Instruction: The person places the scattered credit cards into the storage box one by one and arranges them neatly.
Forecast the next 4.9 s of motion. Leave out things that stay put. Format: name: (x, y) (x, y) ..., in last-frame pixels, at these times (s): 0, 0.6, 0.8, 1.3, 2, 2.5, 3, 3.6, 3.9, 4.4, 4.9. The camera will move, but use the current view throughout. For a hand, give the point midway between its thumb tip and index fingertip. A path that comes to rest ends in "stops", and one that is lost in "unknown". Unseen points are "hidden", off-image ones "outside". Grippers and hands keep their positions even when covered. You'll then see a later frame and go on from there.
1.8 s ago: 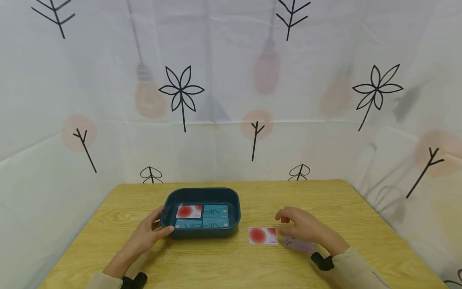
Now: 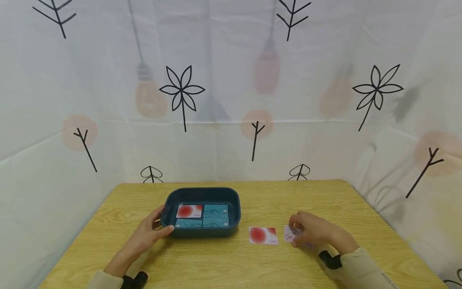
pale pink floral card: (298, 238) (298, 236) (298, 236) (298, 235) (295, 230) (294, 230) (293, 227) (282, 217) (274, 209) (259, 202) (240, 200)
right hand: (298, 238) (305, 238) (304, 238) (304, 236) (302, 232) (301, 232) (299, 230) (290, 219) (282, 212) (266, 205) (246, 203)

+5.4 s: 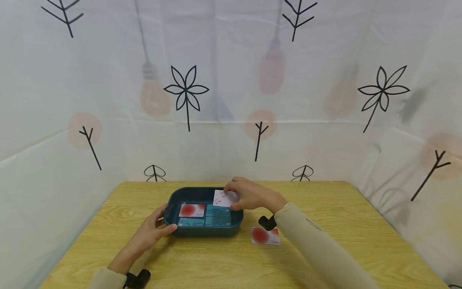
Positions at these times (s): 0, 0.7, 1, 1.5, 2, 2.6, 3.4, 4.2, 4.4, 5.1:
pale pink floral card: (226, 199) (209, 198) (203, 198) (196, 201) (194, 204) (192, 208) stops
right hand: (233, 202) (216, 201) (210, 201) (203, 202) (199, 207) (198, 212) (198, 212) (201, 199) (205, 196) (226, 200)

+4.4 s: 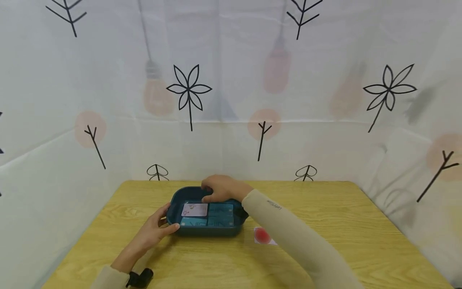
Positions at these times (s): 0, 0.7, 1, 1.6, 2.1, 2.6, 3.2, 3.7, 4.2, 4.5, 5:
right hand: (208, 196) (229, 200) (239, 203) (254, 208) (265, 216) (269, 226) (275, 234) (277, 238) (279, 239) stops

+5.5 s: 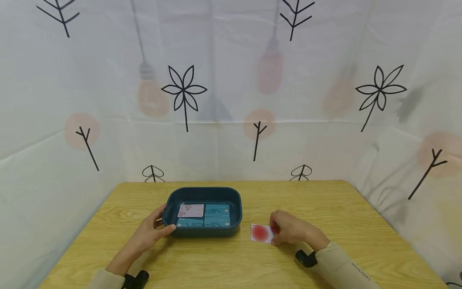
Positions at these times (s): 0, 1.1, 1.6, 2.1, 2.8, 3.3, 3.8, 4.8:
white card with red circle: (265, 234) (264, 231) (264, 227) (261, 226) (264, 227) (264, 227) (264, 225) (267, 215)
right hand: (279, 237) (278, 235) (277, 228) (273, 230) (274, 231) (273, 230) (273, 229) (278, 218)

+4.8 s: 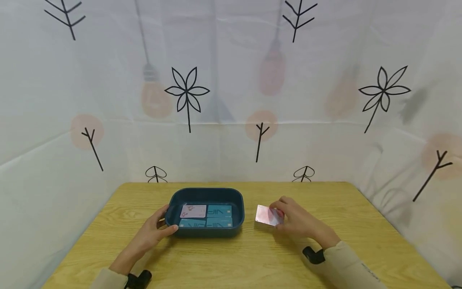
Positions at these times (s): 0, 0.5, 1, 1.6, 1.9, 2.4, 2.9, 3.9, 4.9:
white card with red circle: (269, 216) (264, 206) (249, 202) (231, 203) (226, 202) (222, 206) (220, 207) stops
right hand: (280, 219) (274, 210) (258, 205) (240, 205) (235, 206) (230, 207) (227, 209) (227, 213) (228, 213)

